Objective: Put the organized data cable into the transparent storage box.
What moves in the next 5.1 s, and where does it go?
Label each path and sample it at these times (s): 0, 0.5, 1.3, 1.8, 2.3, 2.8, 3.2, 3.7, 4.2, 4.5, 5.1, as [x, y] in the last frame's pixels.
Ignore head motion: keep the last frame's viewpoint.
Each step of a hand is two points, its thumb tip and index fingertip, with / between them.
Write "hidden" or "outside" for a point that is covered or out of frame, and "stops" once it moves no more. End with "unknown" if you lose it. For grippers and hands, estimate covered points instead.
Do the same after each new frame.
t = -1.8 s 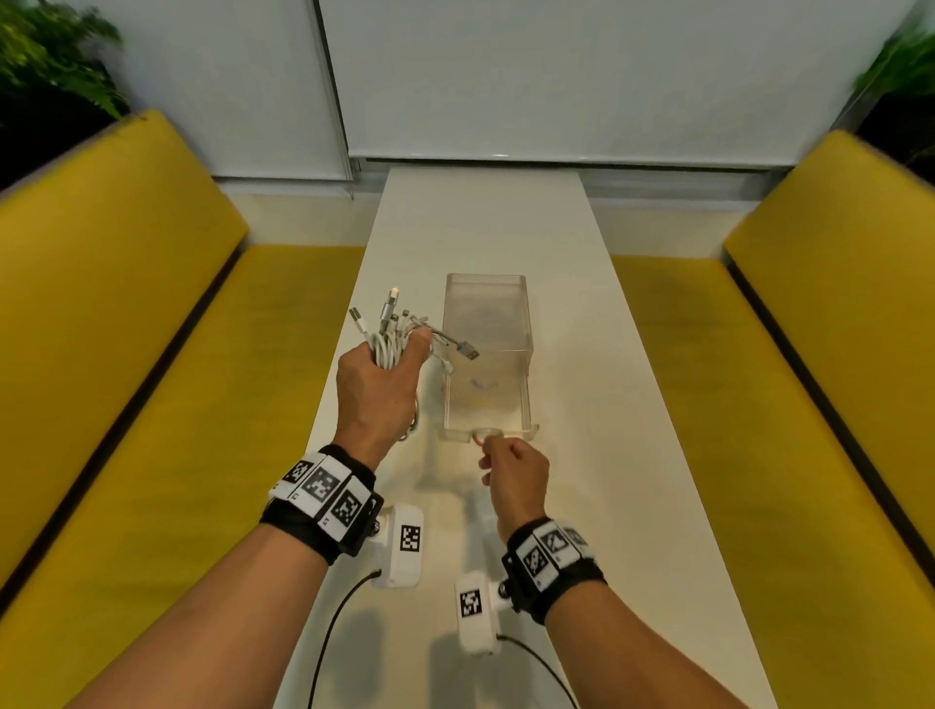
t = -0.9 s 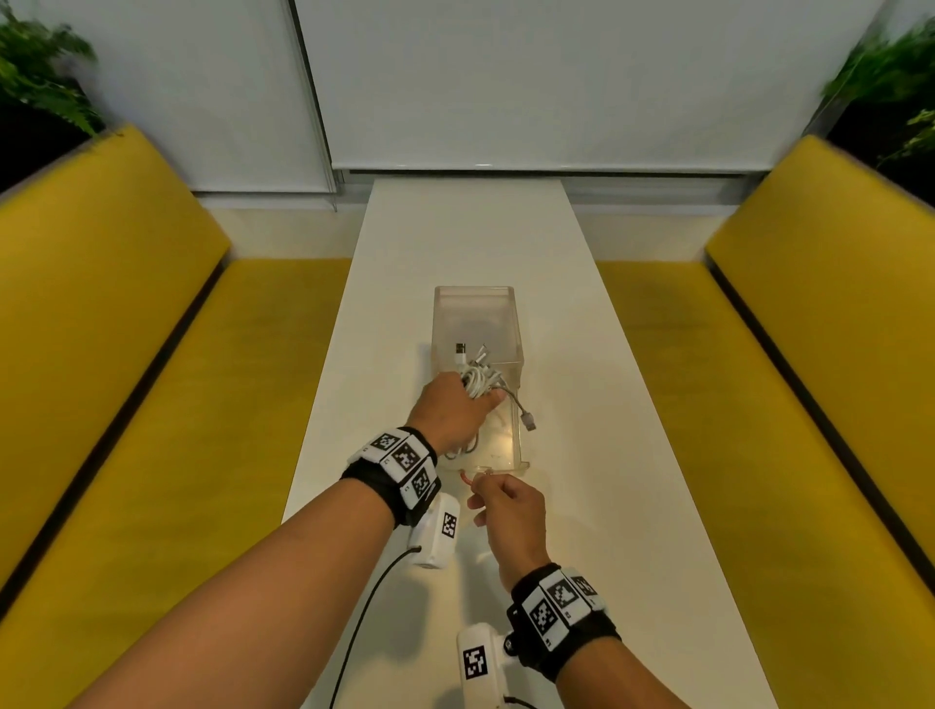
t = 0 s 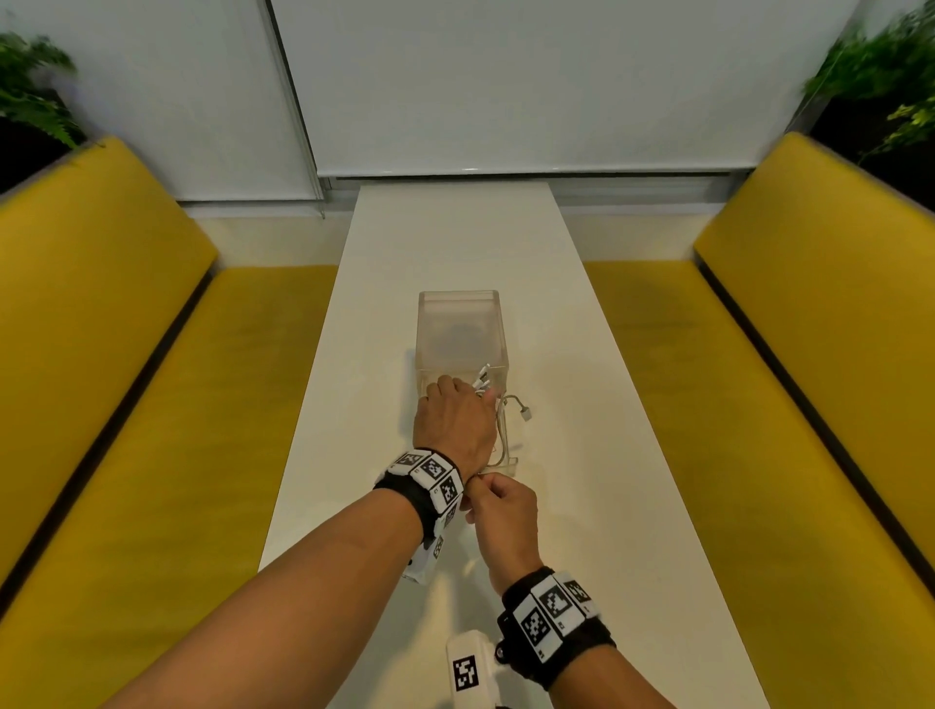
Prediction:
bundle of white data cables: [486, 392] [491, 394] [492, 413] [496, 423] [498, 432] [490, 414] [489, 424] [483, 438] [484, 424] [472, 427] [482, 428]
transparent storage box drawer: [494, 436] [500, 435] [488, 429] [491, 432] [491, 436] [487, 434] [483, 439] [477, 448] [477, 437] [469, 431] [476, 436]
left hand: [489, 389]/[458, 397] [501, 394]/[452, 382] [479, 389]/[476, 386] [494, 396]/[503, 392] [501, 387]/[498, 406] [465, 410]/[484, 401] [467, 406]/[475, 404] [488, 392]/[470, 403] [476, 374]/[459, 395] [447, 392]/[454, 411] [455, 415]/[464, 401]

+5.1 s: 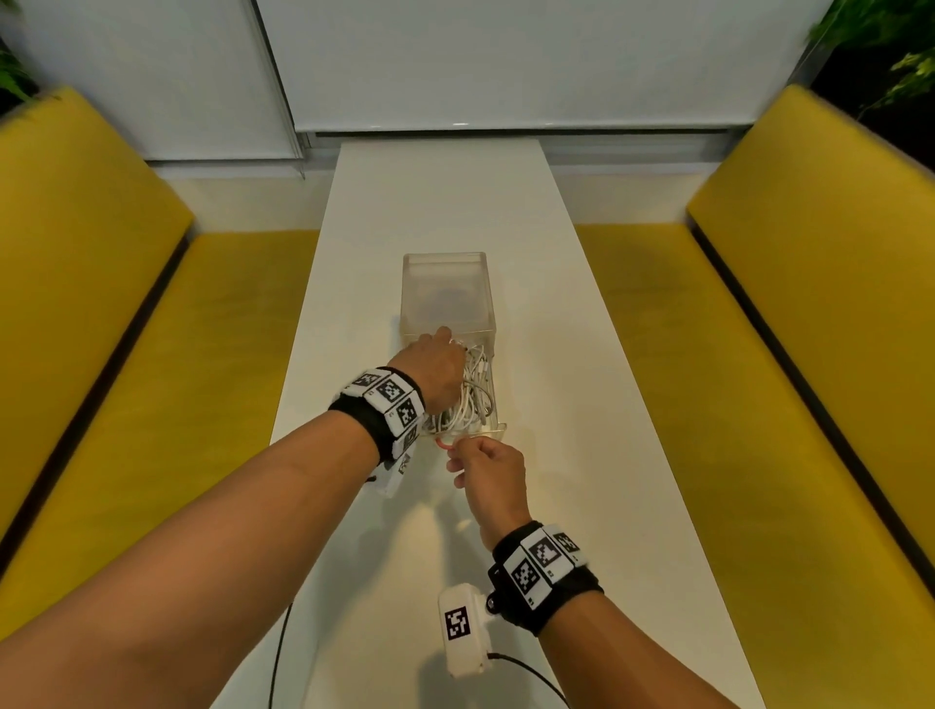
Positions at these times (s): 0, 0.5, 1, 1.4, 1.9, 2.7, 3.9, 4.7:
bundle of white data cables: [469, 393] [475, 383] [475, 381] [477, 382] [471, 377] [473, 365] [463, 354] [468, 354]
transparent storage box drawer: [463, 401] [470, 395] [473, 395] [478, 397] [473, 387] [478, 379] [461, 363] [473, 360]
left hand: [441, 381]/[451, 366] [460, 374]/[451, 381] [468, 381]/[459, 352] [473, 402]/[459, 349] [457, 372]/[459, 359] [505, 393]/[475, 353] [528, 393]/[470, 344] [515, 387]/[461, 347]
right hand: [459, 449]/[446, 458] [469, 435]/[459, 442] [463, 440]/[453, 441] [460, 445]/[452, 452] [459, 425]/[449, 425] [474, 421]/[456, 423] [482, 398]/[460, 400] [464, 394]/[456, 404]

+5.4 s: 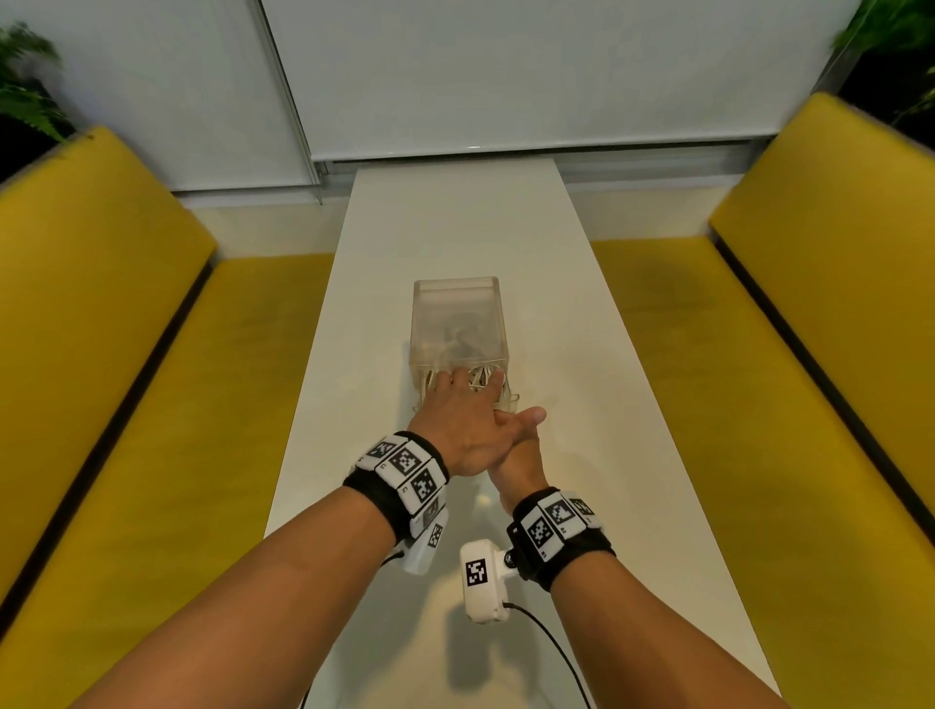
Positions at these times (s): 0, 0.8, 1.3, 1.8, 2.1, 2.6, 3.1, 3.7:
bundle of white data cables: [472, 374] [470, 370] [461, 363] [461, 363] [471, 360] [462, 354] [463, 350] [460, 344]
transparent storage box drawer: [476, 382] [468, 380] [473, 378] [478, 376] [481, 375] [472, 371] [463, 365] [459, 366]
left hand: [538, 416]/[498, 374] [513, 411]/[468, 375] unknown

